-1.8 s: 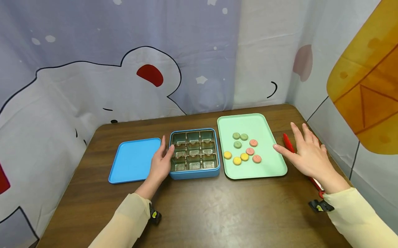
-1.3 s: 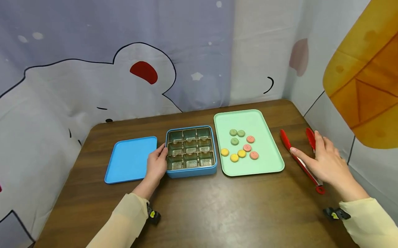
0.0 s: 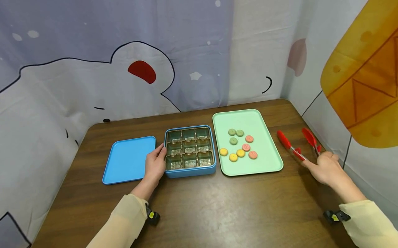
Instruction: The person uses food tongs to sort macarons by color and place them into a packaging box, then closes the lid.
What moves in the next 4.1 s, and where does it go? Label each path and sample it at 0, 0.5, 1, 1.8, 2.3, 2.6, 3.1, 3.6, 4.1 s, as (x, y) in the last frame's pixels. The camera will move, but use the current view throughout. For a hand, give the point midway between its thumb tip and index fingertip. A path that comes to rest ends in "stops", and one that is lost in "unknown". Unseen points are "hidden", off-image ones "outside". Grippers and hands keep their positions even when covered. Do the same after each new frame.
red food tongs: (308, 155) (310, 144) (280, 146) (271, 148) (272, 149) (273, 149) (277, 139) (256, 127) (215, 124)
pink macaron: (249, 138) (249, 138) (249, 138) (249, 138) (252, 137) (253, 136) (253, 124) (239, 112) (202, 112)
right hand: (311, 160) (303, 150) (279, 155) (268, 152) (268, 154) (269, 155) (272, 146) (259, 134) (227, 133)

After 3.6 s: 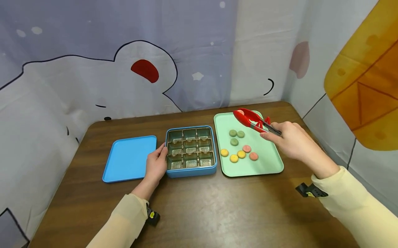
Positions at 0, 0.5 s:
red food tongs: (264, 126) (226, 122)
pink macaron: (241, 113) (204, 112)
right hand: (261, 135) (229, 134)

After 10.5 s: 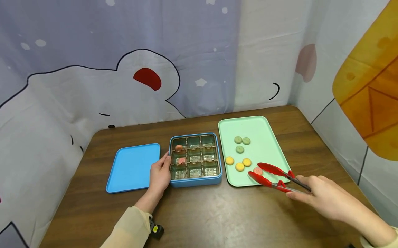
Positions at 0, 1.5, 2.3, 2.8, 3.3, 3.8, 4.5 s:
red food tongs: (287, 182) (300, 180) (268, 154) (215, 160) (214, 160) (252, 141) (256, 147)
pink macaron: (257, 172) (270, 171) (238, 143) (187, 151) (179, 174) stops
right hand: (288, 192) (296, 187) (266, 157) (216, 170) (216, 170) (253, 152) (255, 155)

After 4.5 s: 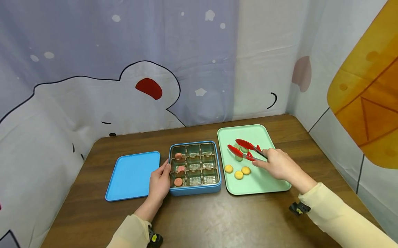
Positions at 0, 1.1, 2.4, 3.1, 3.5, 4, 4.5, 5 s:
red food tongs: (254, 154) (257, 147) (213, 151) (254, 145) (262, 152) (266, 159) (267, 159) (267, 153)
green macaron: (236, 146) (237, 138) (193, 155) stops
right hand: (254, 162) (258, 157) (215, 160) (257, 155) (263, 161) (265, 166) (265, 167) (265, 161)

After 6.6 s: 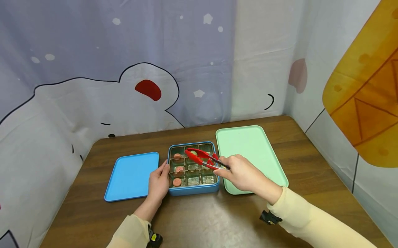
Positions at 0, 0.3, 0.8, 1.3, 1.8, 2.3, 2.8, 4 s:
red food tongs: (213, 162) (215, 161) (240, 153) (254, 160) (258, 166) (259, 167) (260, 156) (221, 177)
green macaron: (192, 156) (192, 167) (192, 167) (192, 167) (192, 167) (192, 167) (192, 167) hidden
green macaron: (237, 157) (237, 157) (237, 157) (237, 157) (237, 157) (237, 157) (235, 144) (194, 167)
right hand: (216, 172) (219, 171) (244, 164) (256, 169) (258, 174) (260, 175) (261, 166) (226, 185)

